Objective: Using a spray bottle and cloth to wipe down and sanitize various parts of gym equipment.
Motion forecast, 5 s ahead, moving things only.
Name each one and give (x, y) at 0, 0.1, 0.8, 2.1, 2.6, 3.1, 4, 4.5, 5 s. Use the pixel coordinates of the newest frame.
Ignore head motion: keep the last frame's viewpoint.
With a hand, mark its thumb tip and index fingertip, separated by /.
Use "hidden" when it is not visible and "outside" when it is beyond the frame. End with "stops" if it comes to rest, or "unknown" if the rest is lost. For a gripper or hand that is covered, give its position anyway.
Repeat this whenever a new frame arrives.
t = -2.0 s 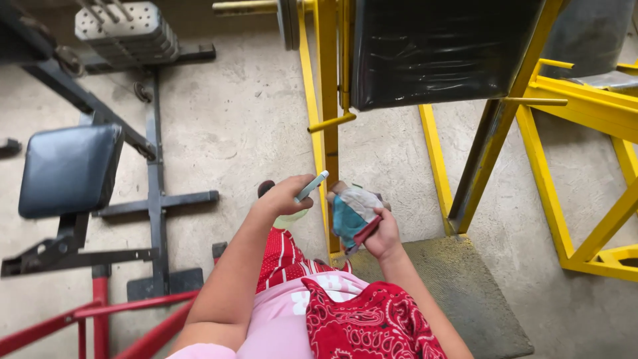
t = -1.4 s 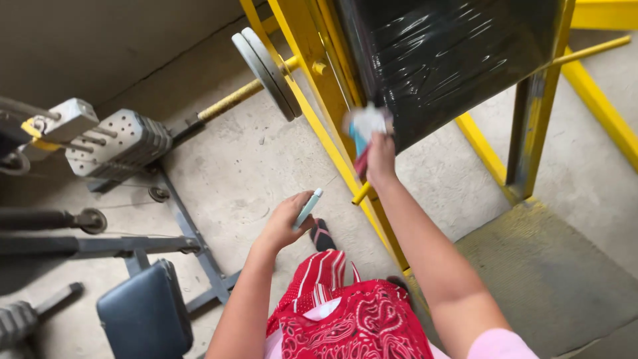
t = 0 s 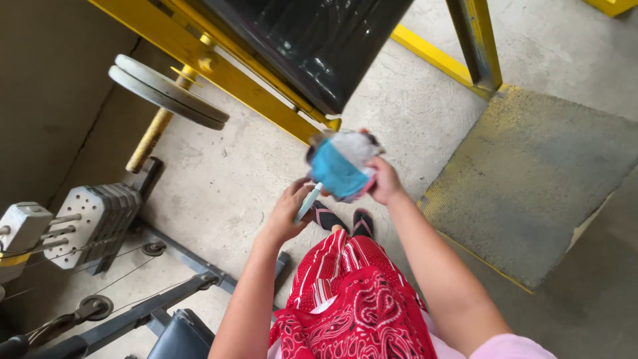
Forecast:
pale green spray bottle with light blue trigger: (306, 206) (321, 207) (343, 210) (363, 195) (360, 195) (355, 203) (298, 179) (300, 85) (315, 24)
multicolored patchwork cleaning cloth: (344, 165) (389, 176) (356, 159) (382, 166) (361, 164) (356, 144) (374, 181) (415, 59) outside
left hand: (311, 215)/(315, 187) (324, 215)/(331, 187) (348, 213)/(356, 191) (369, 198)/(376, 177) (366, 193)/(371, 175) (361, 200)/(367, 182) (302, 145)/(293, 132) (307, 67)/(303, 40) outside
right hand: (368, 160)/(355, 154) (411, 178)/(399, 168) (351, 169)/(347, 172) (368, 175)/(378, 162) (354, 163)/(351, 164) (364, 144)/(353, 140) (408, 181)/(385, 160) (434, 64)/(403, 50) outside

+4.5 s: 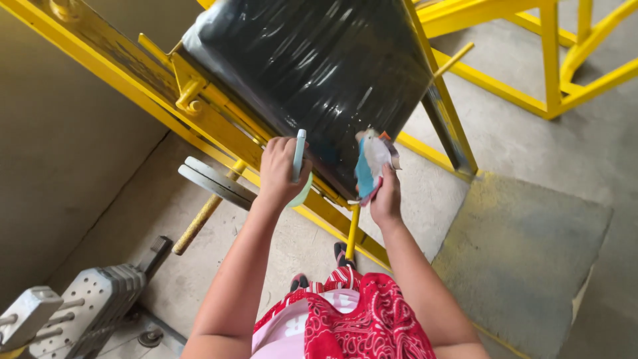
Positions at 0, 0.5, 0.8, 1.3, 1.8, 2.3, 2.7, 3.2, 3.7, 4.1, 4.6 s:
pale green spray bottle with light blue trigger: (299, 172) (311, 140) (304, 138) (298, 136) (293, 137) (293, 140) (319, 151) (323, 155) (333, 152) (340, 152) (340, 165)
multicolored patchwork cleaning cloth: (375, 164) (351, 67) (335, 13) (360, 153) (267, 24) (340, 108) (385, 157) (331, 46) (399, 84) (396, 170) (380, 183)
left hand: (305, 162)/(303, 147) (305, 117)/(293, 104) (296, 113)/(289, 113) (287, 111)/(281, 108) (284, 111)/(276, 105) (286, 111)/(280, 110) (328, 135)/(319, 124) (329, 146)/(317, 123) (340, 143)/(327, 121) (347, 138)/(329, 121) (350, 147)/(335, 124)
right hand: (386, 167)/(368, 158) (330, 102)/(333, 67) (312, 36)/(316, 2) (358, 183)/(347, 167) (260, 59)/(239, 27) (324, 138)/(329, 109) (372, 144)/(383, 134) (307, 53)/(311, 26) (383, 82)/(396, 65) (397, 164)/(409, 156) (375, 182)/(370, 174)

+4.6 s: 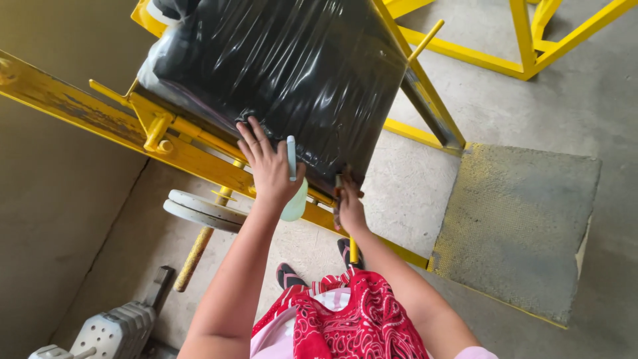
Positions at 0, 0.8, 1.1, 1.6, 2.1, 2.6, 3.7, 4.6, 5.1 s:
pale green spray bottle with light blue trigger: (293, 182) (324, 242) (326, 254) (322, 257) (331, 252) (306, 241) (281, 169) (260, 174) (256, 165)
multicolored patchwork cleaning cloth: (346, 191) (349, 214) (351, 222) (356, 226) (368, 227) (339, 211) (215, 61) (199, 112) (90, 116)
left hand: (302, 163)/(285, 139) (338, 245)/(337, 226) (337, 255)/(330, 238) (332, 258)/(337, 240) (343, 251)/(345, 243) (318, 243)/(322, 230) (271, 156)/(256, 152) (259, 166)/(238, 169) (253, 164)/(236, 170)
right hand: (340, 191)/(336, 183) (371, 204)/(347, 201) (371, 210)/(347, 204) (375, 206)/(346, 204) (388, 211)/(360, 206) (362, 195)/(335, 192) (216, 94)/(192, 67) (213, 138)/(185, 123) (84, 141)/(65, 137)

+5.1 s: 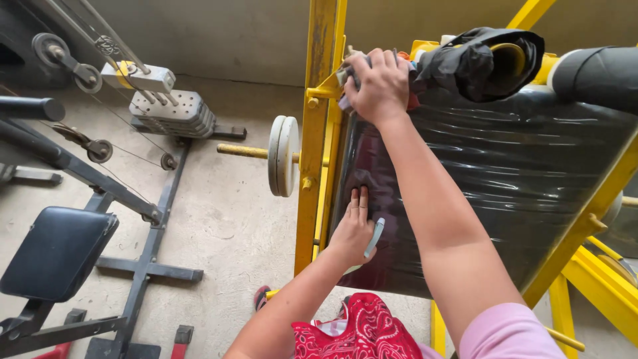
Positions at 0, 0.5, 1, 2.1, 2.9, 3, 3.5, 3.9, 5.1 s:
pale green spray bottle with light blue trigger: (369, 245) (361, 248) (360, 248) (366, 249) (365, 252) (366, 250) (381, 260) (385, 265) (425, 318)
multicolored patchwork cleaning cloth: (379, 78) (399, 114) (418, 247) (524, 146) (422, 226) (410, 229) (523, 288) (413, 259) (492, 292)
left hand: (369, 242)/(358, 223) (372, 246)/(362, 221) (369, 242)/(360, 221) (375, 243)/(363, 222) (376, 243)/(371, 221) (378, 245)/(373, 219) (394, 255)/(393, 233) (400, 260)/(399, 236) (434, 315)/(433, 290)
right hand: (349, 80)/(349, 62) (370, 143)/(372, 111) (395, 260)/(402, 240) (484, 158)/(506, 127) (394, 234)/(412, 213) (381, 246)/(384, 225) (522, 274)/(552, 291) (382, 263)/(410, 248) (481, 294)/(519, 295)

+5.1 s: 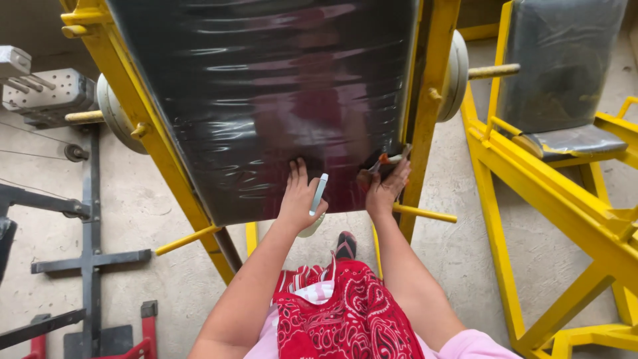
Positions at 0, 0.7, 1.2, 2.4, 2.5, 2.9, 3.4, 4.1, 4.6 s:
pale green spray bottle with light blue trigger: (315, 206) (319, 211) (317, 213) (328, 228) (331, 221) (337, 167) (353, 128) (357, 129) (362, 138)
multicolored patchwork cleaning cloth: (385, 168) (392, 23) (422, 14) (376, 214) (383, 204) (432, 152) (416, 61) (408, 87) (440, 38)
left hand: (323, 201)/(317, 179) (328, 204)/(313, 185) (325, 209)/(314, 184) (346, 235)/(348, 221) (348, 229)/(352, 216) (355, 161)/(366, 150) (364, 110)/(378, 102) (368, 112)/(379, 106) (373, 123)/(385, 117)
right hand: (376, 173)/(406, 162) (363, 47)/outside (383, 21)/outside (401, 226)/(393, 205) (409, 212)/(395, 192) (456, 149)/(442, 129) (399, 75)/(445, 40) (405, 97)/(425, 67) (409, 45)/(453, 22)

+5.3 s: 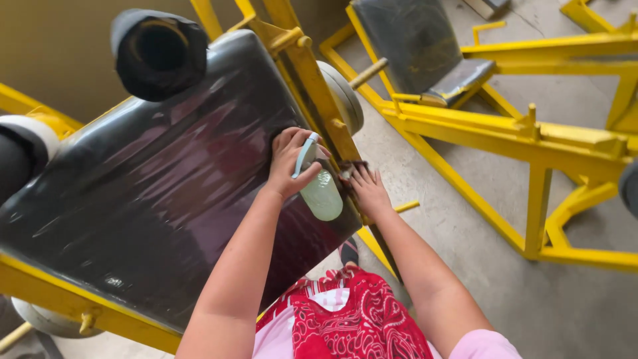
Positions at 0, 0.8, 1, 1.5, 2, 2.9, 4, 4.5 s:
pale green spray bottle with light blue trigger: (316, 182) (294, 187) (290, 186) (295, 187) (306, 191) (342, 191) (325, 48) (320, 42)
multicolored patchwork cleaning cloth: (353, 172) (334, 139) (344, 173) (341, 145) (363, 192) (362, 146) outside outside
left hand: (319, 168)/(326, 158) (297, 174)/(306, 165) (294, 174)/(302, 166) (299, 175)/(307, 167) (311, 177)/(318, 168) (356, 179)/(353, 164) (322, 32)/(320, 22) (317, 25)/(314, 17)
right hand: (354, 191)/(351, 175) (328, 148)/(343, 136) (347, 175)/(354, 169) (331, 143)/(342, 130) (356, 193)/(367, 186) (380, 141)/(365, 139) outside outside

